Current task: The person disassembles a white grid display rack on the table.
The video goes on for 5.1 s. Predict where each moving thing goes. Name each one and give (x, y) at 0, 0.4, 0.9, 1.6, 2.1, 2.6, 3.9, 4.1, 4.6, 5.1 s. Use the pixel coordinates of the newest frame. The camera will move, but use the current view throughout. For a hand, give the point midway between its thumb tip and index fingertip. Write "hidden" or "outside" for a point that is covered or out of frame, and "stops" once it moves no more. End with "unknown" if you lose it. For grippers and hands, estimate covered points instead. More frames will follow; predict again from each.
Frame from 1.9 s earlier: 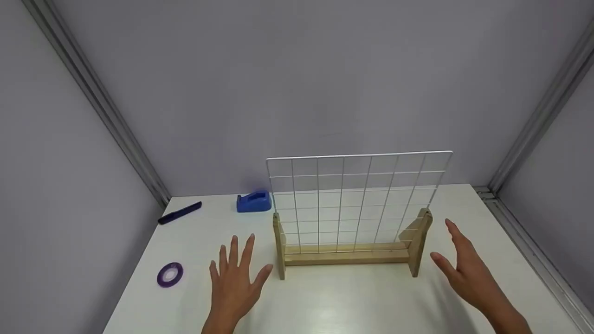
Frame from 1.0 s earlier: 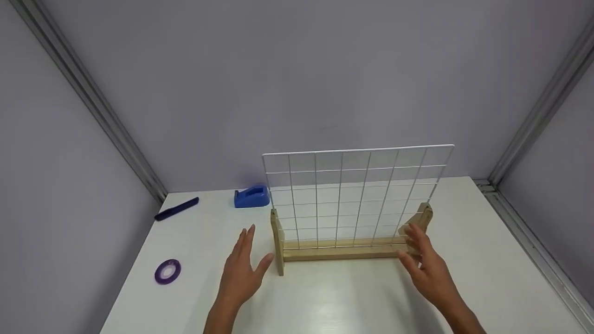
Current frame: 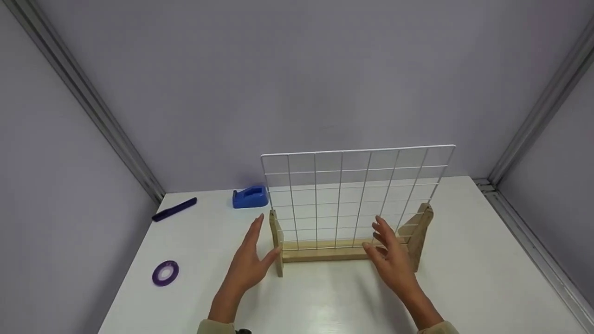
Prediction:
left hand: (273, 229) (274, 224) (276, 220) (279, 217) (280, 219) (282, 220) stops
right hand: (369, 227) (365, 223) (357, 221) (348, 219) (346, 219) (345, 217) (345, 214) (345, 213) (346, 207) (346, 205)

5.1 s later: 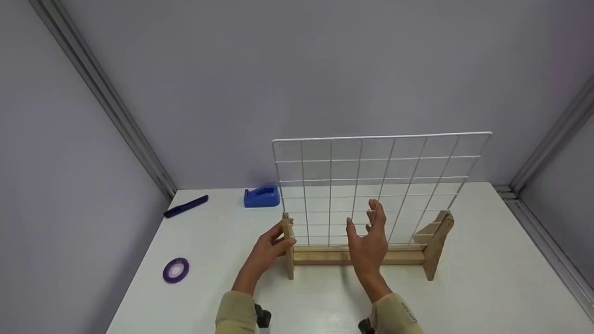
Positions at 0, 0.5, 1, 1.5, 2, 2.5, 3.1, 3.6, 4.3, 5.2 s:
white wire grid panel: (368, 196) (369, 189) (372, 182) (371, 177) (370, 170) (369, 165) (376, 158) (379, 153) (378, 146) (384, 144)
right hand: (361, 208) (362, 203) (363, 197) (363, 193) (363, 187) (363, 183) (365, 178) (369, 173) (369, 168) (381, 167)

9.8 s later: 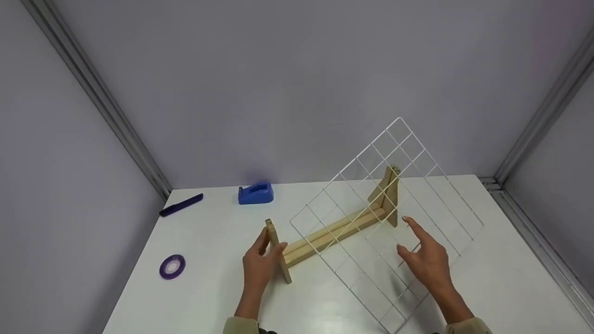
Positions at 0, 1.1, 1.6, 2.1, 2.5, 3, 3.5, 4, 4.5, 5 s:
white wire grid panel: (390, 230) (390, 242) (390, 247) (393, 251) (392, 254) (393, 256) (398, 257) (393, 261) (390, 267) (389, 269)
wooden rack stand: (338, 232) (332, 230) (333, 230) (330, 228) (329, 227) (328, 226) (328, 225) (325, 228) (321, 230) (315, 232)
left hand: (276, 232) (274, 236) (274, 237) (274, 238) (273, 240) (273, 242) (280, 244) (282, 250) (280, 257) (277, 259)
right hand: (401, 230) (402, 239) (404, 242) (406, 245) (406, 248) (409, 250) (413, 251) (410, 255) (407, 263) (405, 267)

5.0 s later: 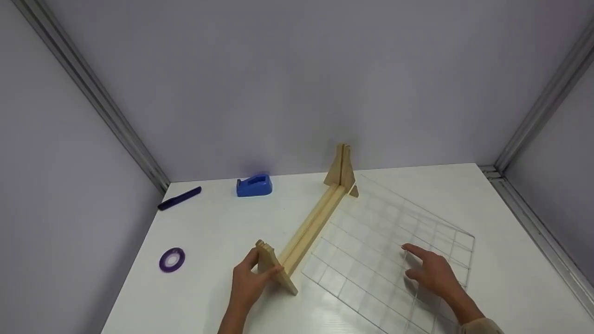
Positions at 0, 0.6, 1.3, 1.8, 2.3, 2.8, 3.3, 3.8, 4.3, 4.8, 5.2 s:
left hand: (275, 251) (274, 255) (275, 256) (275, 256) (276, 257) (276, 261) (274, 260) (277, 265) (277, 268) (279, 271) (281, 276)
right hand: (404, 256) (402, 262) (403, 264) (402, 266) (401, 265) (403, 265) (401, 261) (402, 271) (404, 272) (407, 266) (408, 262)

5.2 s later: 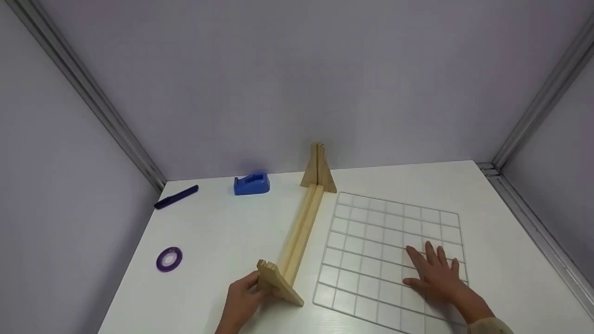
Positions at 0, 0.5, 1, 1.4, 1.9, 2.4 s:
white wire grid panel: (393, 254) (392, 249) (392, 247) (391, 246) (392, 243) (393, 241)
left hand: (277, 275) (277, 283) (280, 285) (282, 286) (290, 295) (294, 298)
right hand: (404, 261) (404, 255) (403, 254) (402, 252) (402, 249) (403, 246)

